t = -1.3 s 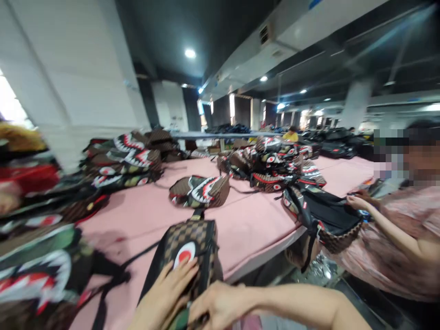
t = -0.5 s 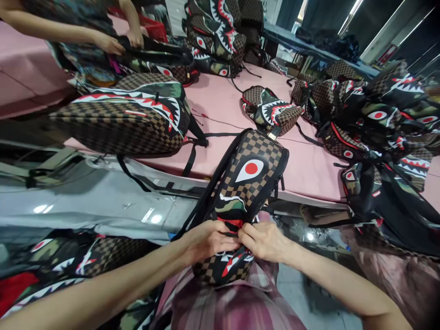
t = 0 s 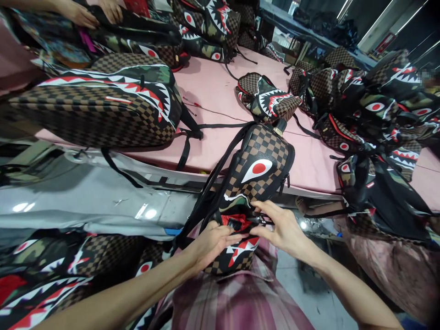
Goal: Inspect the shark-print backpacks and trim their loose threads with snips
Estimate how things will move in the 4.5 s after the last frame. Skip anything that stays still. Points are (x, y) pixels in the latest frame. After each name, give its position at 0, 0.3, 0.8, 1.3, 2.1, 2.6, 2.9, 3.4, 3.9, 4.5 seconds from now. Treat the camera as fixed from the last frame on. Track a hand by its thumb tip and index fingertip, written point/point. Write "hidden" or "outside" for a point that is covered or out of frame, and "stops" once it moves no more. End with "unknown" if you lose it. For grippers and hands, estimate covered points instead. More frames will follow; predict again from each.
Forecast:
checkered shark-print backpack: (246, 197) (247, 197) (245, 198) (241, 198) (245, 194) (247, 189) stops
small black thread snips: (260, 220) (262, 217) (231, 215) (248, 205) (253, 196) (256, 194) (259, 194) (256, 229) (259, 222) (275, 219)
right hand: (254, 226)/(251, 209) (254, 222)/(253, 212) (238, 221)/(240, 222) (236, 214)/(238, 220) (240, 198)/(241, 204) (245, 197)/(245, 201) (252, 196)/(248, 199) (259, 222)/(252, 217) (252, 225)/(247, 219) (271, 220)/(270, 223)

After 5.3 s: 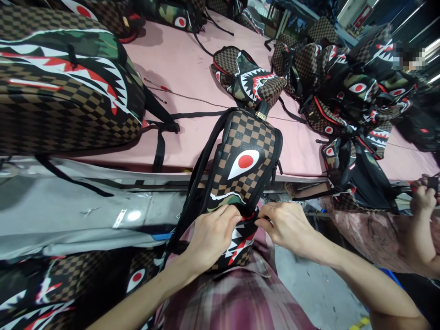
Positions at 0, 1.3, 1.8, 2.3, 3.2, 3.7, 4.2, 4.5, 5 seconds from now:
checkered shark-print backpack: (237, 188) (236, 187) (236, 187) (239, 186) (236, 186) (235, 189) (232, 188) (231, 189) (227, 190)
small black thread snips: (263, 217) (264, 214) (263, 216) (280, 200) hidden hidden hidden hidden hidden
left hand: (237, 214)/(236, 223) (237, 213)/(236, 224) (238, 213)/(236, 224) (245, 236)/(241, 241) (223, 238)/(236, 232) (215, 216)/(216, 222) (212, 213)/(210, 220) (209, 211)/(213, 216) (211, 213)/(208, 219)
right hand: (258, 219)/(262, 221) (260, 217)/(261, 220) (258, 218)/(257, 218) (268, 205)/(267, 201) (246, 216)/(252, 220) (242, 222)/(246, 225) (242, 222)/(245, 223) (242, 221)/(244, 223) (233, 218)/(235, 220)

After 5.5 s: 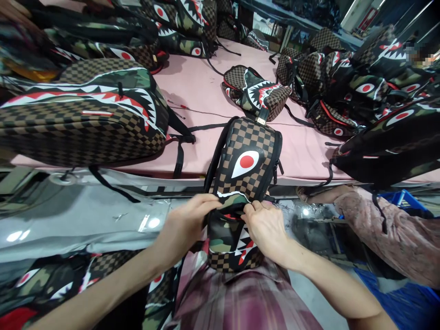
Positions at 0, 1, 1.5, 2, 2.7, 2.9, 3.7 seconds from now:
checkered shark-print backpack: (241, 191) (255, 196) (257, 195) (254, 193) stops
small black thread snips: hidden (250, 222) (254, 216) (254, 214) (245, 213) (282, 201) (242, 217)
left hand: (207, 213)/(219, 211) (249, 229)/(229, 238) (251, 223)/(247, 231) (251, 222)/(249, 229) (247, 224)/(239, 232) (247, 222)/(238, 233) (249, 222)/(243, 232)
right hand: (246, 213)/(248, 216) (259, 221)/(259, 223) (261, 217)/(259, 219) (259, 216)/(257, 215) (251, 214)/(244, 214) (268, 202)/(267, 214) (254, 217)/(250, 222)

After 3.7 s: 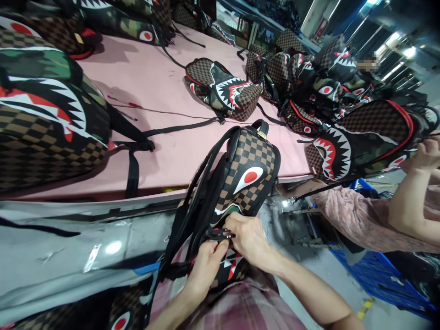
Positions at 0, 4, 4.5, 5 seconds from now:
checkered shark-print backpack: (232, 204) hidden hidden (255, 179)

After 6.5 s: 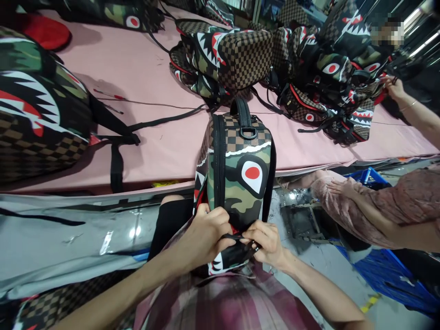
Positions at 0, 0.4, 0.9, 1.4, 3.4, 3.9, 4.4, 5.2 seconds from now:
checkered shark-print backpack: (235, 194) (236, 193) (236, 180) (283, 142) (300, 96) (297, 100) (242, 78) (221, 77)
small black thread snips: (252, 245) (246, 229) hidden hidden (323, 47) (329, 51) (319, 41) outside
left hand: (235, 240)/(228, 239) (219, 201)/(221, 201) (237, 137)/(229, 146) (332, 143)/(288, 140) unknown
right hand: (247, 241)/(242, 239) (253, 224)/(245, 222) unknown

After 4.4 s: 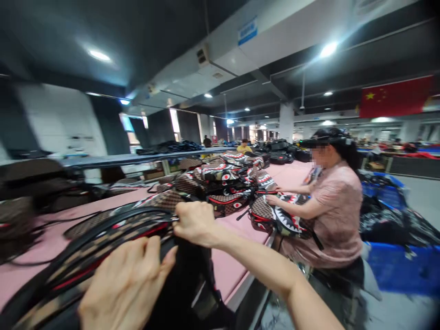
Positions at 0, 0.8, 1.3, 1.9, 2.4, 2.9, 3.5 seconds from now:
checkered shark-print backpack: (120, 280) outside (111, 301) outside outside outside outside
small black thread snips: (172, 218) (148, 232) (173, 230) hidden hidden hidden hidden
right hand: (174, 225)/(178, 219) (122, 247)/(134, 226) (150, 226)/(151, 238) (120, 244)/(128, 249) (120, 232)/(144, 235) (121, 234)/(148, 235) (117, 236)/(146, 236)

